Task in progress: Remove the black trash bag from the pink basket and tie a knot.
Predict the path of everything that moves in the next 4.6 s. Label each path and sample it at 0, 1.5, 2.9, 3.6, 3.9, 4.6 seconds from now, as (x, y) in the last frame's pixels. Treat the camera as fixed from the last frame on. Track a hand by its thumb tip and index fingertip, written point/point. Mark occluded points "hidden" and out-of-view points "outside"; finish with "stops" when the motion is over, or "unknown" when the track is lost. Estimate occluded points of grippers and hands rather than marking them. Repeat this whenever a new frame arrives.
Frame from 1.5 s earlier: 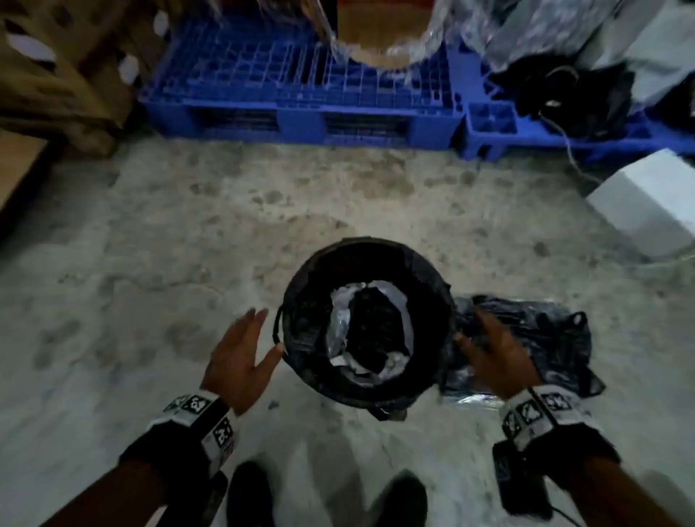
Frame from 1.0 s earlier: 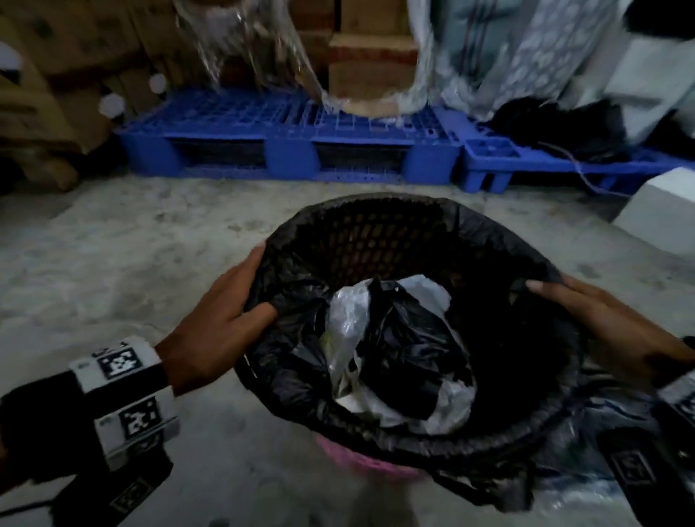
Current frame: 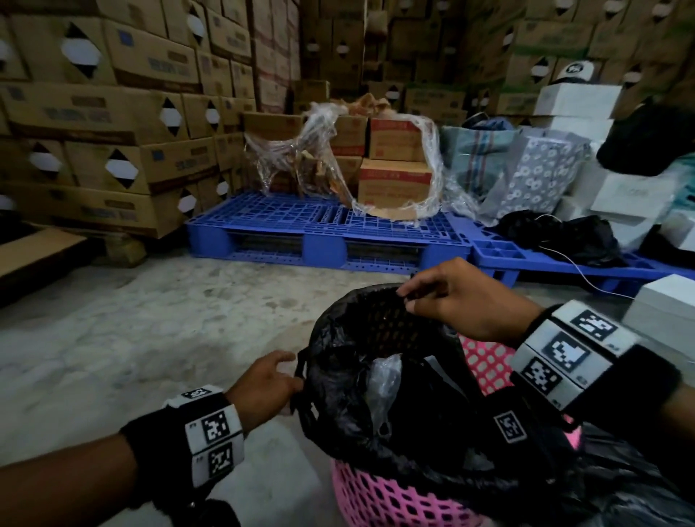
filled black trash bag: (402, 402) (407, 399) (415, 381) (418, 386) (417, 391) (415, 405)
left hand: (303, 382)/(299, 355) (358, 301)/(338, 303) (422, 292)/(403, 317) (421, 294)/(415, 313) (420, 296)/(423, 309) (337, 319)/(324, 332)
right hand: (406, 302)/(395, 295) (477, 342)/(507, 349) (435, 312)/(439, 311) (441, 294)/(457, 290) (433, 301)/(439, 304) (576, 367)/(566, 370)

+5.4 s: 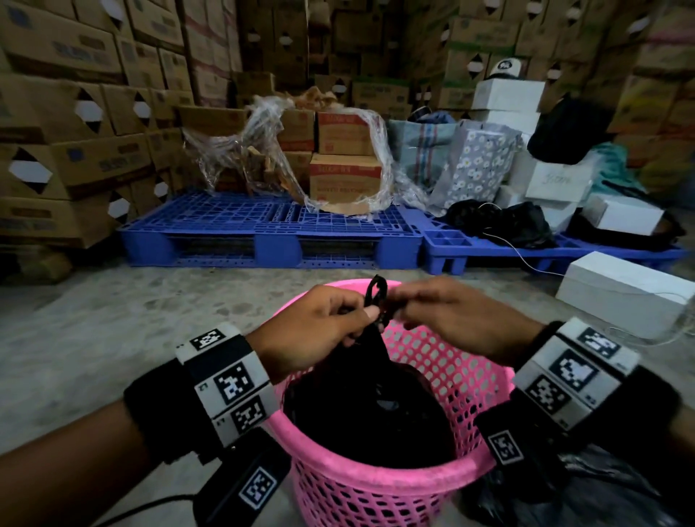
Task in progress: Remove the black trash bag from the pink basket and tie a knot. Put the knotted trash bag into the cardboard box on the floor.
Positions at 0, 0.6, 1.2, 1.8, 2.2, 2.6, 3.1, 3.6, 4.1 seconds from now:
filled black trash bag: (369, 404) (369, 407) (370, 405) (370, 402) (378, 378) (406, 23) hidden hidden hidden
left hand: (378, 309)/(368, 335) (377, 334)/(378, 341) (286, 342)/(292, 352) (368, 329)/(364, 333) (362, 307)/(361, 304) (303, 28)/outside unknown
right hand: (391, 315)/(372, 316) (385, 324)/(380, 329) (462, 364)/(464, 368) (426, 326)/(420, 298) (448, 353)/(457, 354) (559, 118)/(530, 224) unknown

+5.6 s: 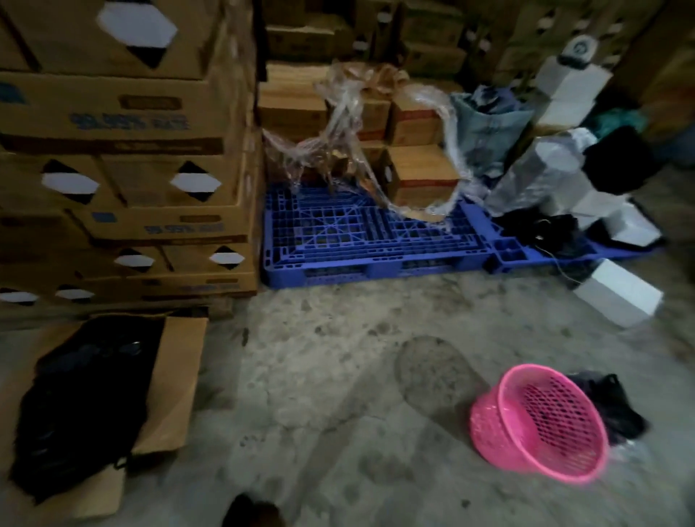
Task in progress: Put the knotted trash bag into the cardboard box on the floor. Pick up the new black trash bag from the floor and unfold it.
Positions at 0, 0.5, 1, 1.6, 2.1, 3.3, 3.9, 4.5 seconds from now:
empty black trash bag: (610, 404) (610, 404) (610, 404) (601, 415) (606, 414) (637, 424) (577, 402) (573, 435)

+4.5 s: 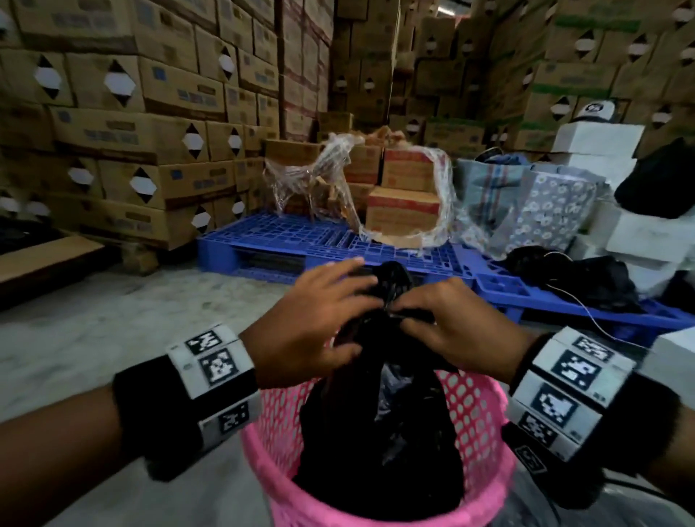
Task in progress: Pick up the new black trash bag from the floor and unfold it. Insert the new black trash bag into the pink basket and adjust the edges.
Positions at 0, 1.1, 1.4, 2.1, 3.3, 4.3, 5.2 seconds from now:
empty black trash bag: (380, 397) (357, 420) (367, 415) (363, 512) (383, 462) (384, 440) (384, 418)
left hand: (363, 347)/(379, 298) (287, 364)/(295, 359) (269, 385)/(284, 376) (240, 516)/(244, 510) (233, 409)/(244, 398) (280, 360)/(269, 325) (282, 328)/(267, 330)
right hand: (397, 319)/(385, 323) (412, 433)/(415, 408) (451, 410)/(468, 375) (512, 495)/(559, 517) (504, 436)/(491, 406) (477, 366)/(457, 352) (474, 368)/(482, 389)

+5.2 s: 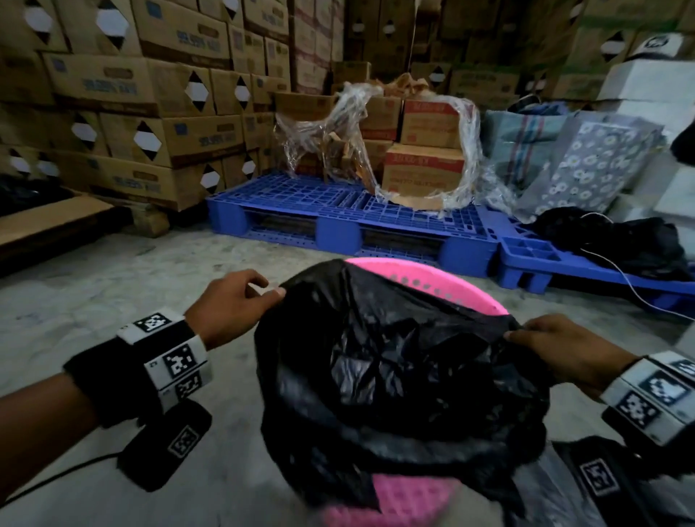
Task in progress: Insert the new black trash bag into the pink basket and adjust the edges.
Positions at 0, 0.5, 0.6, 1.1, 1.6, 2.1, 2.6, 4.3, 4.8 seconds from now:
empty black trash bag: (400, 386) (379, 383) (375, 378) (341, 356) (386, 352) (387, 345) (394, 390) (407, 430) (408, 409)
pink plastic basket: (400, 397) (389, 410) (387, 404) (378, 448) (381, 450) (384, 445) (384, 445) hidden hidden
left hand: (286, 286)/(271, 288) (279, 338)/(278, 295) (283, 321)/(282, 279) (419, 499)/(386, 419) (296, 424)/(297, 400) (328, 398)/(321, 395) (316, 466)/(302, 476) (326, 381)/(309, 318) (296, 378)/(319, 320)
right hand: (504, 335)/(512, 358) (542, 413)/(550, 416) (540, 406)/(505, 360) (450, 507)/(444, 465) (421, 487)/(417, 468) (488, 387)/(483, 398) (521, 491)/(528, 493) (366, 429)/(343, 387) (349, 450)/(310, 392)

